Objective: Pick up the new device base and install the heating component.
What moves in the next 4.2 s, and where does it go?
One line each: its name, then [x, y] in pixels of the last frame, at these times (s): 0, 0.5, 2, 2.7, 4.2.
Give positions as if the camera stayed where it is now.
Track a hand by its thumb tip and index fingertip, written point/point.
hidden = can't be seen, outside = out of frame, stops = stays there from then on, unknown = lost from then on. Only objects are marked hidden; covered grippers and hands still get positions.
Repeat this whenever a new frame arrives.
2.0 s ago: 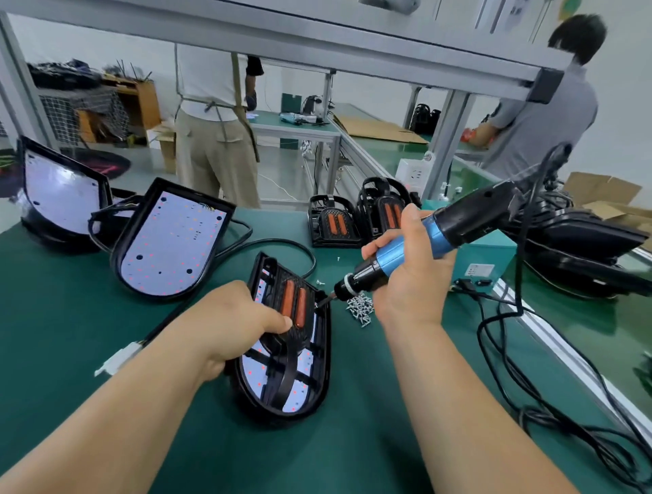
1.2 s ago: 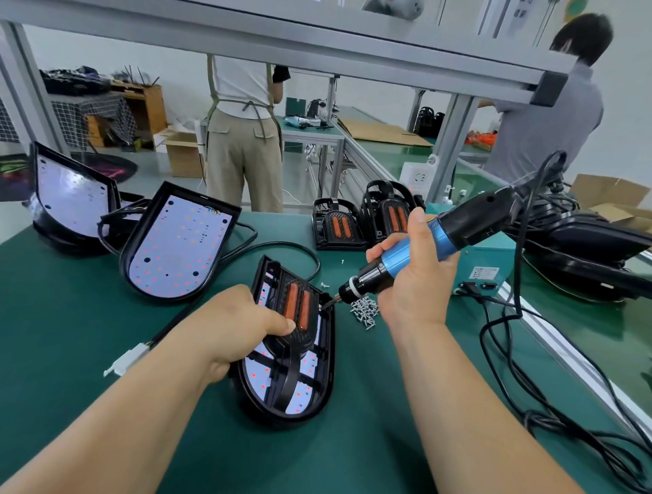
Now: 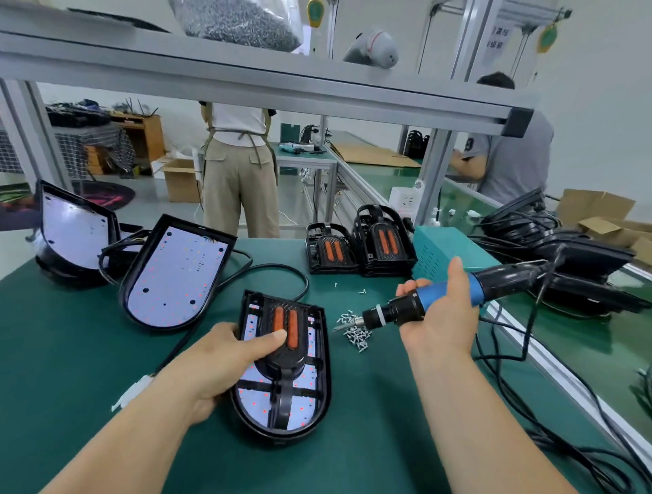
blue and black electric screwdriver: [444, 295] [442, 325] [424, 320] stops
assembled black device with orange strips: [282, 364] [293, 372] stops
left hand: [288, 336]/[281, 348] [358, 322]/[356, 324] [315, 335]/[320, 325] [314, 335]/[321, 326] [297, 298]/[271, 272]
right hand: [446, 256]/[439, 271] [437, 287]/[433, 306] [435, 282]/[423, 300] stops

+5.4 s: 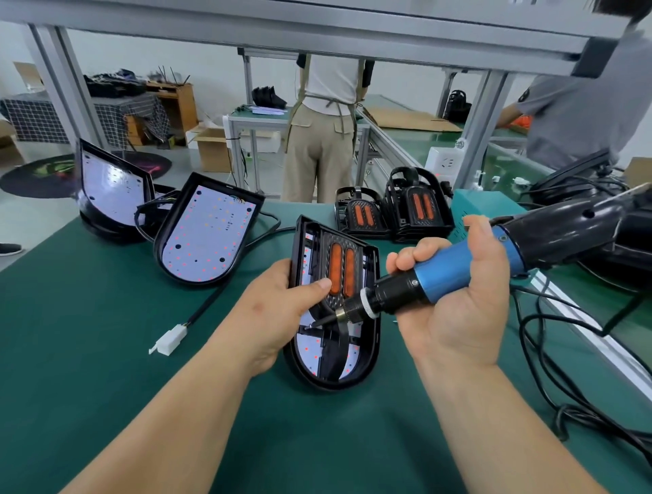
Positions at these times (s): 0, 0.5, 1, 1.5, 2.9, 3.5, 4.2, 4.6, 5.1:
blue and black electric screwdriver: [479, 259] [483, 257] [485, 256] [481, 257] [481, 256] [489, 262] [429, 288] [433, 294] [445, 290]
assembled black device with orange strips: [335, 304] [335, 304] [334, 304] [333, 305] [336, 303] [295, 306] [290, 316] stops
left hand: [324, 283]/[325, 271] [331, 279]/[330, 270] [329, 280]/[328, 274] [321, 283]/[323, 277] [333, 281]/[328, 274] [287, 285]/[294, 282] [221, 266]/[217, 281] [213, 312]/[221, 314] [255, 257]/[276, 289]
right hand: [463, 221]/[449, 224] [465, 220]/[453, 220] [465, 223]/[439, 222] [463, 223]/[432, 224] [459, 217]/[444, 223] [490, 215]/[474, 238] [413, 268]/[420, 272] [415, 282]/[431, 290] [342, 280]/[349, 286]

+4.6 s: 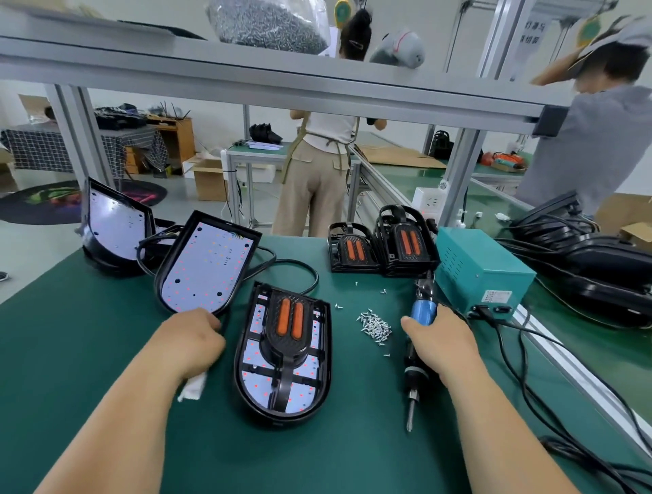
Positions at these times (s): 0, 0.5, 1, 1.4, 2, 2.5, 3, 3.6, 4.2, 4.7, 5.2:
assembled black device with orange strips: [285, 349] [286, 349] [286, 336] [284, 355] [252, 283] [303, 302] [306, 298] [309, 307] [338, 287] [328, 301] [340, 290]
left hand: [210, 347]/[216, 349] [252, 292]/[271, 323] [279, 319]/[295, 325] [285, 328]/[266, 363] [233, 286]/[264, 274] [291, 290]/[295, 277] [282, 291]/[291, 280] [286, 296]/[273, 293] [241, 301]/[246, 294] [294, 281]/[251, 270] [297, 295]/[250, 265]
right hand: [404, 316]/[419, 323] [334, 315]/[341, 321] [344, 301]/[344, 278] [340, 319]/[356, 263] [338, 285]/[348, 319] [334, 292]/[315, 291] [332, 292]/[302, 288] [319, 302]/[300, 299] [341, 303]/[320, 290] [351, 291]/[325, 285] [387, 277]/[340, 272]

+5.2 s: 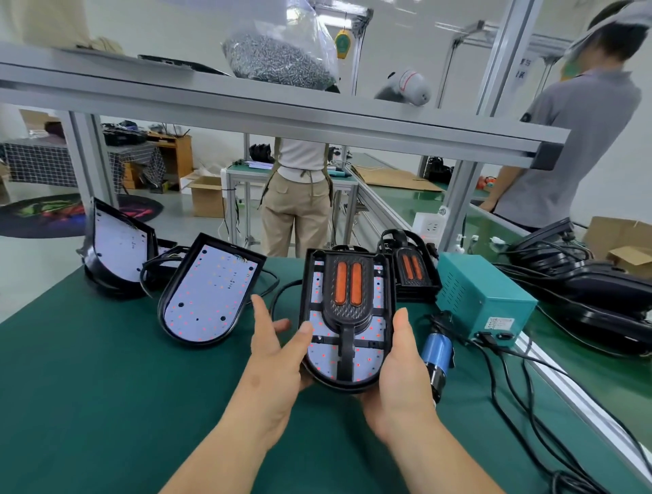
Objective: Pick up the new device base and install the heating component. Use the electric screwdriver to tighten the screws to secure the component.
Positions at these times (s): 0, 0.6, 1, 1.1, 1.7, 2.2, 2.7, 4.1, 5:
assembled black device with orange strips: [347, 317] [349, 303] [447, 320] [490, 330] outside outside outside hidden hidden
left hand: [305, 323]/[257, 290] [318, 320]/[331, 298] [406, 335]/[406, 307] [443, 339]/[446, 314] outside outside outside [354, 319]/[362, 303] [186, 317]/[155, 305]
right hand: [395, 305]/[348, 299] [397, 291]/[354, 292] [499, 325]/[453, 316] [544, 340]/[495, 328] outside outside outside [377, 309]/[387, 283] [282, 353]/[292, 326]

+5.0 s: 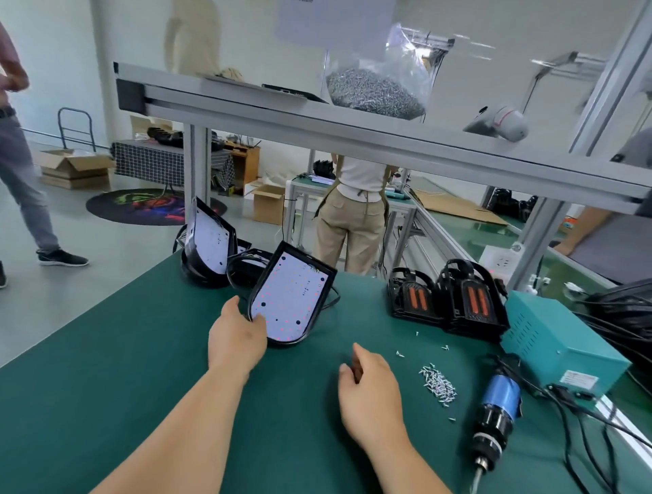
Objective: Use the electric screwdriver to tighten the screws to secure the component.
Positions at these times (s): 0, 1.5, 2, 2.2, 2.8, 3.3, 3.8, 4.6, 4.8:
black device base with white LED board: [291, 294] [346, 365] [346, 362] [349, 362] [346, 365] [348, 365] [349, 341] [337, 320] [336, 319]
black heating component with orange strips: [416, 296] [410, 288] [400, 289] [404, 288] [371, 309] [347, 346] [351, 328] [330, 308] [330, 307]
left hand: [260, 313]/[234, 297] [341, 352]/[341, 349] [339, 346]/[342, 346] [340, 340]/[344, 345] [316, 309]/[341, 346] [342, 337]/[347, 343] [357, 346]/[343, 317] [336, 325]/[329, 303] [330, 314]/[332, 299]
right hand: [343, 363]/[353, 339] [401, 307]/[410, 291] [389, 310]/[400, 305] [398, 294]/[405, 302] [395, 260]/[398, 280] [361, 306]/[379, 319] [392, 302]/[361, 310] [336, 353]/[348, 333] [336, 366]/[354, 333]

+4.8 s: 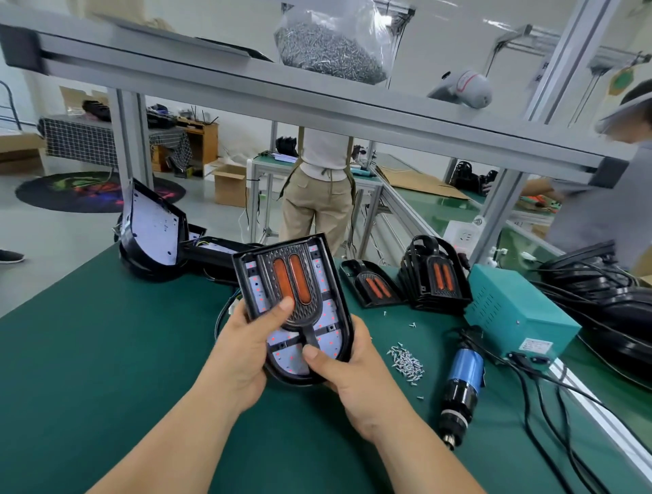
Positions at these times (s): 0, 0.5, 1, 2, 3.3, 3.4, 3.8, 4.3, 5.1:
blue and black electric screwdriver: [465, 376] [465, 376] [465, 376] [465, 376] [465, 376] [465, 376] [464, 383] [476, 359] [486, 355]
black device base with white LED board: [294, 311] [292, 311] [309, 320] [315, 342] [307, 349] [312, 356] [314, 376] [317, 386] [324, 406]
black heating component with orange strips: [292, 294] [292, 296] [311, 305] [317, 324] [309, 329] [314, 337] [318, 356] [321, 365] [329, 382]
left hand: [290, 304]/[293, 287] [280, 290]/[286, 278] [301, 299]/[297, 290] [300, 307]/[308, 293] [308, 351]/[316, 344] [309, 358]/[320, 350] [319, 373]/[272, 308] [315, 375]/[281, 309] [291, 355]/[278, 335]
right hand: [299, 358]/[318, 321] [301, 355]/[317, 317] [303, 347]/[343, 309] [323, 316]/[336, 307] [313, 345]/[347, 378] [359, 312]/[394, 352] [435, 352]/[473, 385] [464, 336]/[465, 347] [482, 316]/[476, 329]

